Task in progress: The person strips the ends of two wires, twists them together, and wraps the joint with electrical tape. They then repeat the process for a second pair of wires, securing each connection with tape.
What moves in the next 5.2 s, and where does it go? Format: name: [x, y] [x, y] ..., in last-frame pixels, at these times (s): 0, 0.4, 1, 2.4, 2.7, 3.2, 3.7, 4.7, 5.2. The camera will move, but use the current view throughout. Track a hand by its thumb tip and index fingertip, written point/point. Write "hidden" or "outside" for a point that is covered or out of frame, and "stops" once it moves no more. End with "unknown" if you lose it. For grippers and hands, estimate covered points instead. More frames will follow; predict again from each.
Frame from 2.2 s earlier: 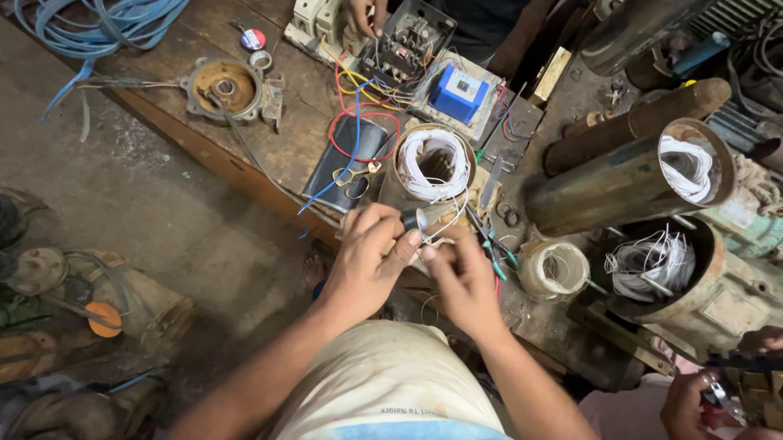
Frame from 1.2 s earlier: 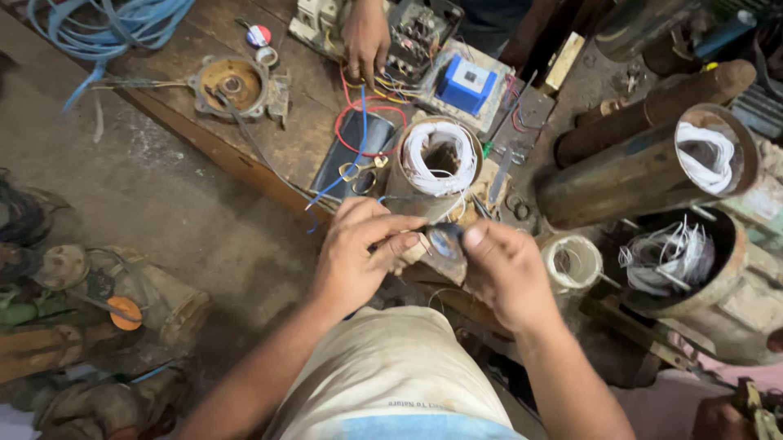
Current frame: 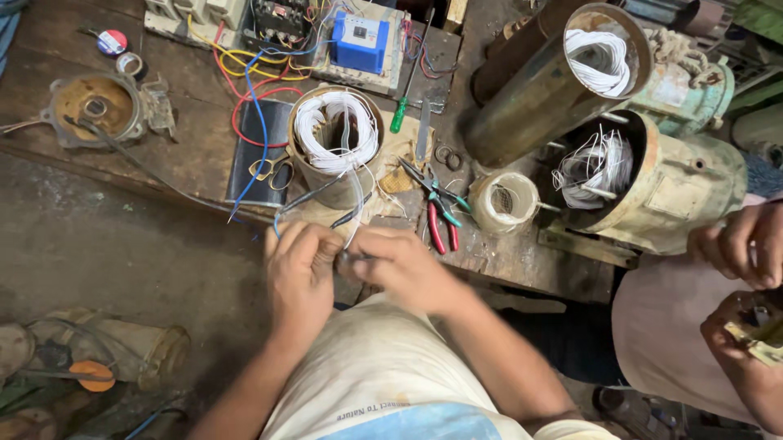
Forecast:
brass-handled scissors: [281, 161] [281, 161] [281, 161] [281, 161] [281, 161] [274, 191] [270, 233] [275, 241] [264, 230]
black rubber tape sheet: [259, 152] [259, 152] [259, 152] [259, 152] [259, 152] [250, 196] [252, 172] [227, 116] [228, 130]
short black tape strip with clear backing: [346, 254] [333, 248] [312, 237] hidden hidden hidden hidden hidden hidden
grey cable with coloured wire leads: [339, 242] [319, 249] [295, 243] [303, 226] stops
left hand: [339, 234]/[333, 242] [321, 266]/[311, 234] [308, 245]/[290, 239] [228, 169]/[214, 155] [236, 163]/[214, 131] [207, 207]/[206, 205] [181, 171]/[171, 169] [185, 126]/[192, 122] [177, 146]/[172, 123]
right hand: [354, 271]/[354, 268] [400, 209]/[397, 179] [344, 255]/[323, 236] [209, 258]/[207, 237] [201, 184]/[222, 153] [214, 196]/[237, 190] [226, 232]/[228, 242] [226, 269]/[250, 274] [213, 236]/[224, 258]

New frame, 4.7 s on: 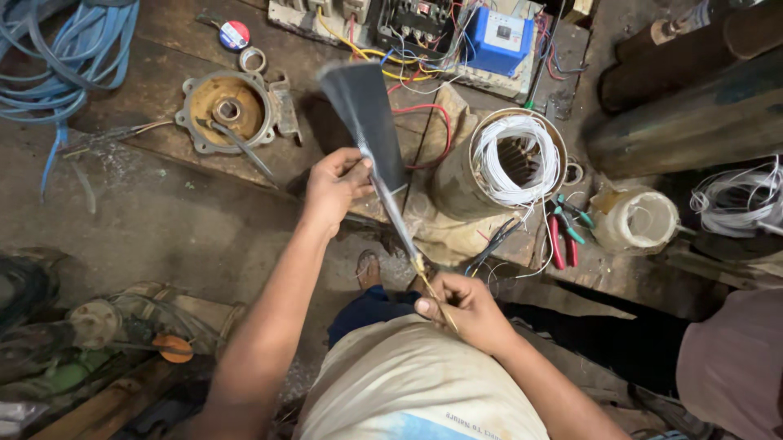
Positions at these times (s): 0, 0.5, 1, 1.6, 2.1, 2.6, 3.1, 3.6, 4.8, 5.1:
brass-handled scissors: [416, 259] [397, 243] [389, 236] [385, 239] [376, 218] [378, 212] [378, 211] [384, 227] [372, 142] [369, 142]
black rubber tape sheet: [366, 125] [361, 137] [362, 145] [362, 146] [365, 146] [365, 149] [364, 152] [337, 152] [326, 158] [319, 159]
black tape strip with clear backing: hidden hidden hidden hidden [323, 137] [321, 143] [322, 148] hidden hidden [410, 262]
left hand: [374, 154]/[376, 148] [356, 172]/[342, 144] [351, 179]/[342, 148] [350, 178]/[341, 147] [348, 188]/[334, 150] [352, 192]/[338, 154] [355, 196]/[342, 157] [299, 160]/[301, 142] [303, 178]/[295, 166] [392, 261]/[391, 250]
right hand: [420, 307]/[440, 312] [394, 268]/[395, 287] [379, 262]/[383, 280] [367, 264]/[379, 281] [361, 238]/[366, 263] [357, 237]/[364, 258] [355, 236]/[365, 255] [372, 271]/[396, 251] [358, 164]/[364, 138] [429, 279]/[429, 258]

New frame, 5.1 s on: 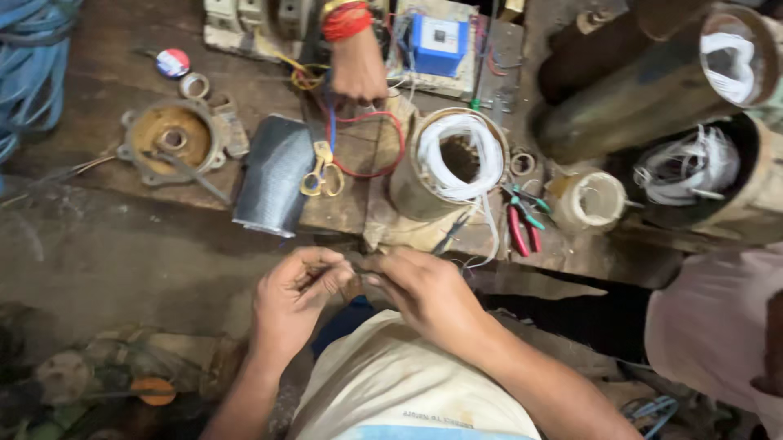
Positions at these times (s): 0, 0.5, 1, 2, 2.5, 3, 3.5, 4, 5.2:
black tape strip with clear backing: [357, 269] [539, 303] [584, 332] [652, 373] [631, 386] [643, 420] [635, 422] [638, 418] [647, 362]
grey cable with coloured wire leads: [440, 244] [440, 244] [440, 244] [440, 244] [440, 244] [440, 244] [440, 244] [440, 244] [455, 270]
left hand: [341, 270]/[340, 260] [527, 304]/[520, 303] [586, 347]/[581, 341] [657, 394]/[662, 391] [613, 405]/[610, 395] [637, 413]/[628, 402] [641, 438]/[652, 432] outside [487, 319]/[471, 306]
right hand: [374, 284]/[372, 263] [559, 321]/[567, 299] [591, 341]/[590, 327] [650, 381]/[650, 371] [654, 375]/[655, 375] [647, 417]/[648, 402] [642, 403]/[637, 394] [665, 386]/[661, 376] [658, 304]/[640, 293]

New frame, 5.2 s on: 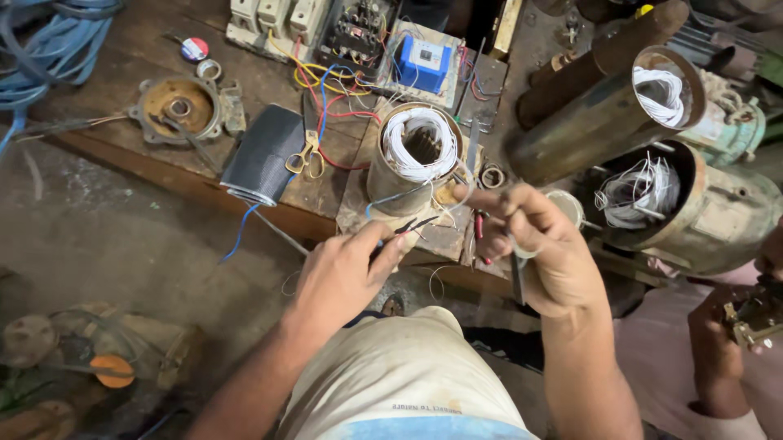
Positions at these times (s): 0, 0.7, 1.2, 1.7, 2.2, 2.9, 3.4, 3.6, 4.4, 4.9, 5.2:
black tape strip with clear backing: [516, 271] [410, 254] [413, 255] [437, 227] [426, 267] [419, 230] [409, 261] [418, 217] [397, 275] [404, 226] [400, 254]
grey cable with coloured wire leads: [398, 232] [394, 241] [397, 240] [395, 240] [394, 234] [405, 233] [401, 249] [399, 236] [400, 248] [396, 236] [394, 248]
left hand: [401, 247]/[392, 240] [383, 248]/[392, 226] [385, 240]/[394, 230] [387, 245]/[394, 234] [399, 255]/[403, 239] [414, 260]/[414, 243] [393, 260]/[399, 247] [393, 270]/[390, 259] [391, 258]/[396, 246] [405, 262]/[405, 245] [386, 260]/[391, 248]
right hand: [525, 216]/[515, 212] [407, 248]/[405, 246] [412, 249]/[413, 249] [433, 225]/[437, 223] [436, 248]/[425, 224] [426, 226]/[429, 213] [425, 264]/[422, 268] [425, 243]/[424, 229] [415, 262]/[407, 271] [421, 239]/[422, 223] [410, 256]/[404, 259]

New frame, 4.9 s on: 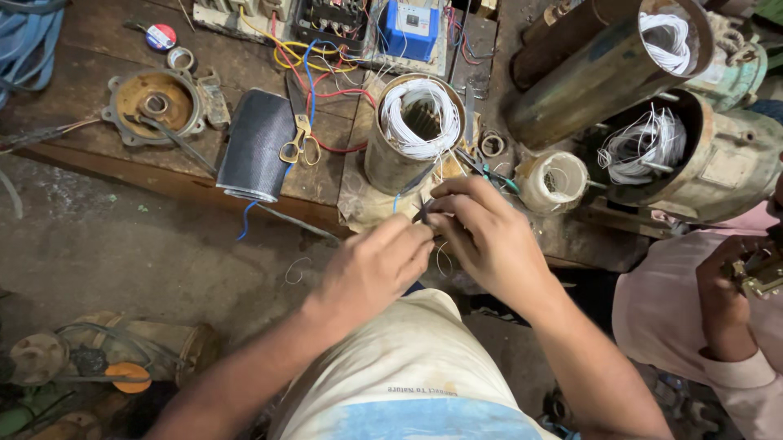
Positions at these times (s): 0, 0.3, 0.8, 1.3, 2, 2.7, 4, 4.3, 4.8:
black tape strip with clear backing: [426, 213] [423, 243] [407, 192] [428, 277] [424, 251] [417, 212] [415, 275] [420, 221] [423, 259]
grey cable with coloured wire leads: [416, 224] [416, 237] [414, 227] [418, 237] [417, 244] [422, 242] [412, 241] [406, 231] [414, 245]
left hand: [431, 251]/[428, 233] [411, 251]/[414, 237] [427, 257]/[425, 232] [410, 248]/[412, 236] [415, 254]/[420, 240] [426, 257]/[424, 241] [406, 252]/[410, 241] [404, 253]/[403, 244] [414, 258]/[410, 246]
right hand: [444, 225]/[444, 209] [433, 243]/[430, 248] [427, 214]/[432, 203] [433, 255]/[426, 251] [435, 252]/[433, 250] [450, 230]/[441, 211] [424, 246]/[418, 255] [430, 221]/[424, 206] [436, 249]/[430, 234]

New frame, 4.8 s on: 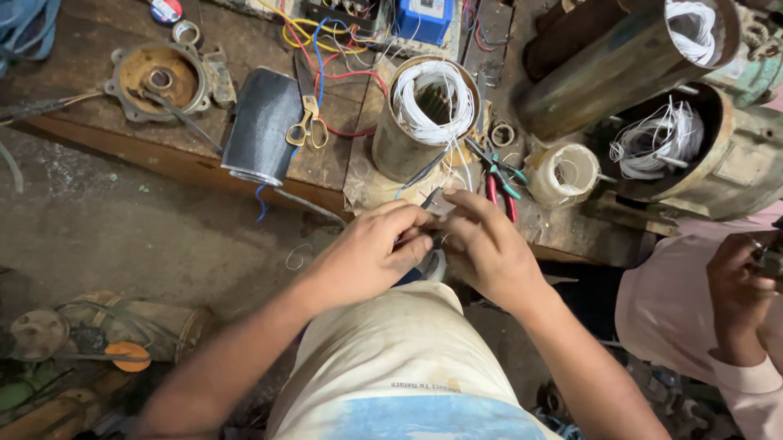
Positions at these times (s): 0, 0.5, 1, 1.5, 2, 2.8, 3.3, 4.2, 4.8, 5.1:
black tape strip with clear backing: [436, 244] [443, 218] [455, 236] [467, 243] [476, 222] [482, 274] [482, 229] [482, 229] [475, 204] [455, 183]
grey cable with coloured wire leads: [427, 230] [432, 221] [450, 231] [460, 239] [474, 234] [469, 238] [471, 231] [472, 230] [468, 228] [475, 222]
left hand: [426, 243]/[423, 230] [429, 249]/[430, 228] [443, 244]/[447, 229] [457, 252]/[460, 239] [464, 258]/[471, 238] [454, 258]/[461, 241] [471, 248]/[470, 229] [476, 244]/[471, 225] [468, 251]/[466, 236] [476, 241]/[475, 219]
right hand: [450, 234]/[445, 218] [450, 207]/[442, 190] [467, 244]/[468, 242] [479, 247]/[477, 251] [489, 207]/[476, 194] [480, 243]/[489, 244] [492, 212]/[492, 199] [491, 208]/[488, 189] [482, 204]/[482, 190] [463, 194]/[469, 182]

